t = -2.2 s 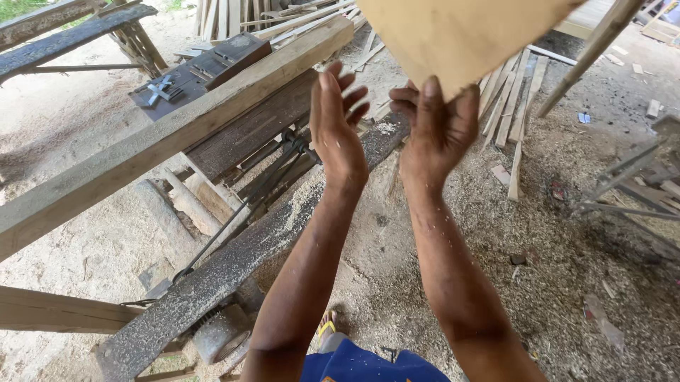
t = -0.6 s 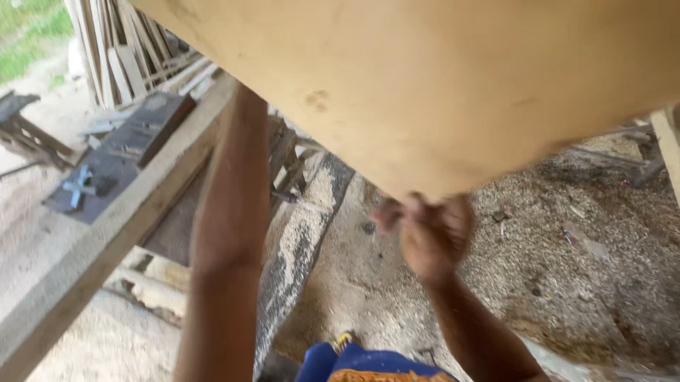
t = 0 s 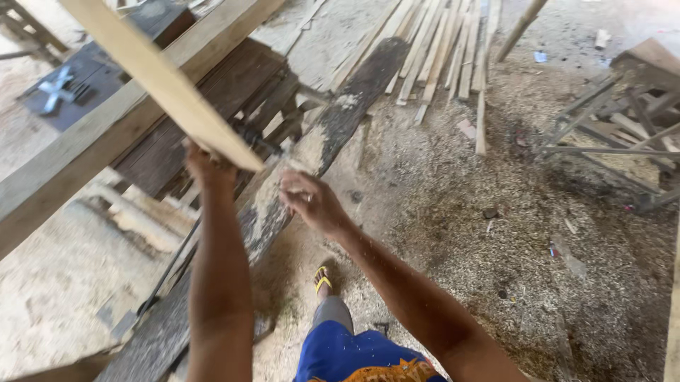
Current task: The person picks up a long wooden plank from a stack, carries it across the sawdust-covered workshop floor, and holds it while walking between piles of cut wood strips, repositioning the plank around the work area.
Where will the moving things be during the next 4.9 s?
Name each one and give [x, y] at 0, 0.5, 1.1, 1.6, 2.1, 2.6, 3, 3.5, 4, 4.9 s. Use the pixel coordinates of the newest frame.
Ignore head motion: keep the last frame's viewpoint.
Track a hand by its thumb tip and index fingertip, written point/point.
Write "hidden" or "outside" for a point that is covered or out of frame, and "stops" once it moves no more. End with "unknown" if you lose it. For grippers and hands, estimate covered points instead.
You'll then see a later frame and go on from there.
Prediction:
thin tan plywood panel: [159, 80] [170, 107] hidden hidden hidden hidden hidden hidden hidden hidden
long thick wooden plank: [101, 125] [101, 125] [101, 125] [101, 125] [101, 125] [101, 125] [101, 125] [200, 34] [214, 34] [232, 21]
left hand: [181, 134]/[204, 133] [181, 116]/[195, 114] [393, 89]/[391, 93] [438, 58]/[436, 59] outside/[396, 4] outside outside/[303, 2] [266, 2]/[276, 36] [272, 10]/[275, 35] [280, 4]/[280, 29]
right hand: [285, 195]/[284, 179] [432, 227]/[435, 219] [423, 79]/[419, 78] [451, 12]/[447, 14] outside outside outside [248, 3]/[245, 16] [251, 8]/[254, 27] [255, 3]/[263, 23]

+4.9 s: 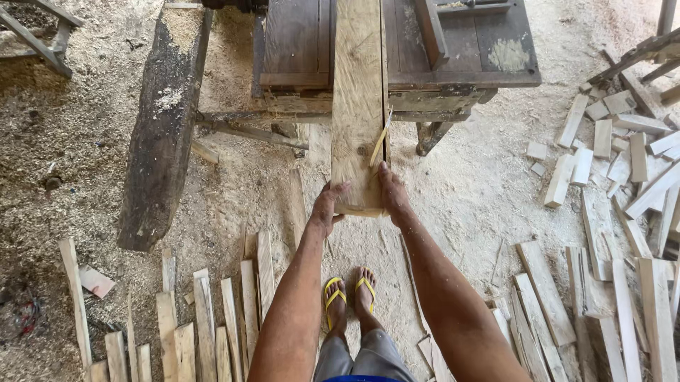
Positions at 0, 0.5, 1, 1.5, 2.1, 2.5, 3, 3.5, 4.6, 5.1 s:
long thick wooden plank: [358, 80] [358, 86] [360, 105] [362, 103] [363, 111] [363, 121] [364, 134] [364, 154] [365, 184] [365, 196]
long thin wooden slat: hidden hidden hidden hidden hidden hidden hidden hidden [396, 201] [399, 214]
left hand: [345, 184]/[345, 183] [346, 196]/[338, 188] [346, 212]/[338, 201] [345, 222]/[341, 215] [346, 238]/[337, 225] [347, 250]/[336, 235] [347, 265]/[333, 246] [349, 278]/[347, 262] [348, 316]/[338, 289] [347, 333]/[335, 303]
right hand: [385, 165]/[376, 178] [384, 174]/[379, 181] [384, 189]/[378, 193] [387, 201]/[380, 207] [387, 217]/[381, 220] [388, 229]/[382, 230] [389, 243]/[386, 243] [391, 256]/[380, 256] [390, 299]/[390, 290] [391, 314]/[386, 308]

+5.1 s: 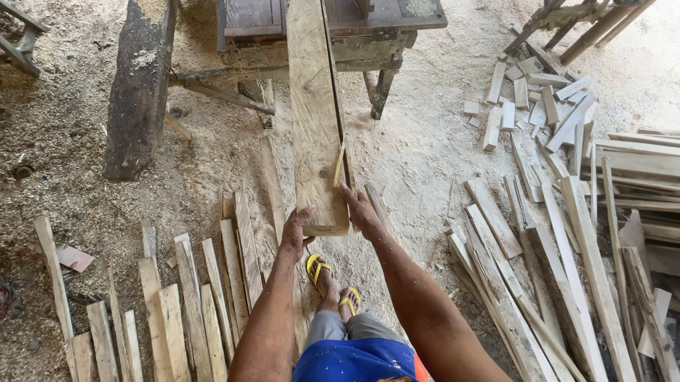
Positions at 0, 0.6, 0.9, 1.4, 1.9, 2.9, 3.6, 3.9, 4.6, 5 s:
long thick wooden plank: [313, 95] [315, 109] [315, 119] [316, 127] [318, 137] [319, 155] [320, 166] [322, 172] [326, 192] [330, 210]
long thin wooden slat: [341, 106] [343, 120] [345, 129] [346, 135] [346, 146] [349, 164] [351, 172] [353, 179] [359, 202] [365, 220]
left hand: [311, 210]/[302, 206] [312, 224]/[308, 219] [312, 231]/[306, 227] [314, 245]/[309, 237] [314, 255]/[311, 246] [317, 282]/[312, 270] [319, 303]/[315, 287] [320, 314]/[315, 296] [323, 338]/[318, 317] [327, 356]/[319, 333]
right hand: [344, 187]/[343, 198] [346, 201]/[345, 211] [347, 210]/[346, 216] [348, 222]/[350, 226] [349, 233]/[353, 234] [353, 263]/[356, 261] [356, 281]/[357, 282] [358, 292]/[358, 289] [362, 320]/[366, 309] [367, 341]/[367, 327]

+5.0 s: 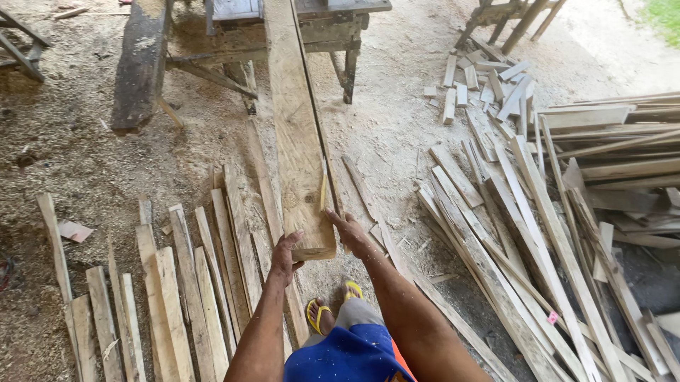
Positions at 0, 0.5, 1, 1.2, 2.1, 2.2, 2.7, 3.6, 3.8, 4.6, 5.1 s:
long thick wooden plank: [293, 111] [297, 125] [299, 133] [300, 135] [300, 139] [301, 139] [301, 138] [302, 152] [302, 150] [307, 165] [305, 178]
long thin wooden slat: [321, 117] [324, 129] [326, 137] [326, 136] [329, 142] [328, 142] [329, 143] [331, 157] [332, 154] [336, 169] [336, 184]
left hand: [299, 234]/[295, 231] [302, 249]/[298, 245] [305, 260]/[300, 257] [306, 263]/[300, 258] [309, 279]/[301, 271] [309, 281]/[302, 273] [309, 286]/[302, 277] [309, 300]/[305, 292] [308, 300]/[308, 293] [313, 314]/[310, 304] [314, 326]/[307, 315]
right hand: [329, 212]/[333, 218] [333, 227]/[338, 230] [336, 239]/[341, 243] [337, 241]/[341, 247] [340, 256]/[345, 260] [340, 258]/[345, 260] [342, 263]/[347, 264] [344, 279]/[350, 280] [345, 282]/[350, 283] [348, 293]/[352, 290] [349, 303]/[361, 295]

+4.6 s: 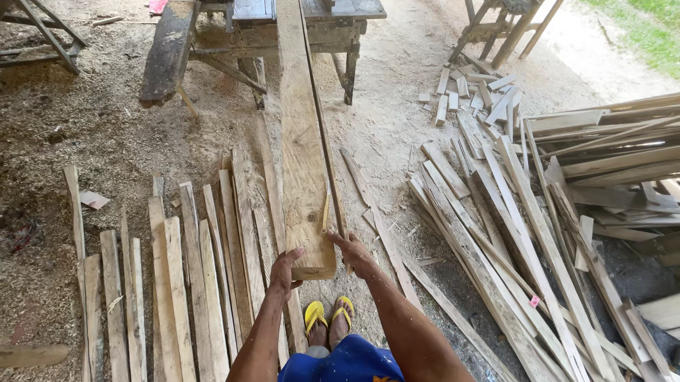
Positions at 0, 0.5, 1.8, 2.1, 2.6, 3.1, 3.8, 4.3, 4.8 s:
long thick wooden plank: [301, 122] [299, 132] [303, 185] [304, 188] [300, 201] [304, 212] [301, 215] [302, 207] [303, 194]
long thin wooden slat: [325, 127] [325, 138] [337, 184] [348, 189] [341, 207] [395, 198] [418, 191] [380, 198] [383, 200]
left hand: [299, 250]/[298, 250] [299, 259]/[295, 259] [299, 309]/[303, 300] [300, 312]/[305, 306] [296, 331]/[302, 330] [305, 368]/[310, 360] outside outside/[309, 375] [304, 344]/[311, 338]
right hand: [331, 233]/[336, 238] [331, 241]/[344, 244] [354, 290]/[359, 284] [366, 292]/[371, 283] [358, 320]/[367, 305] [473, 346]/[468, 330] [503, 365]/[508, 330] [454, 373]/[443, 365] [460, 373]/[463, 371]

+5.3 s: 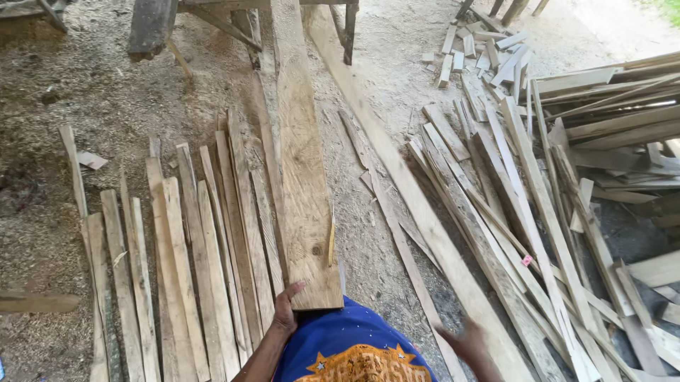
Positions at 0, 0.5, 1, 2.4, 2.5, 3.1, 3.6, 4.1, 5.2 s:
long thick wooden plank: [301, 143] [292, 91] [279, 15] hidden hidden hidden hidden [188, 85] [188, 85]
long thin wooden slat: [402, 183] [402, 183] [402, 183] [373, 203] [376, 213] [378, 209] [513, 183] [541, 117] hidden
left hand: [301, 285]/[312, 281] [294, 242]/[303, 239] [279, 129]/[283, 136] [374, 198]/[364, 205] [374, 203]/[360, 208] [360, 207]/[355, 207] [487, 185]/[480, 184] [432, 114]/[433, 114] outside
right hand: [431, 311]/[438, 296] [318, 200]/[319, 205] [293, 78]/[300, 92] [375, 221]/[392, 212] [375, 232]/[393, 219] [381, 245]/[398, 231] [505, 214]/[531, 202] [460, 119]/[467, 116] outside

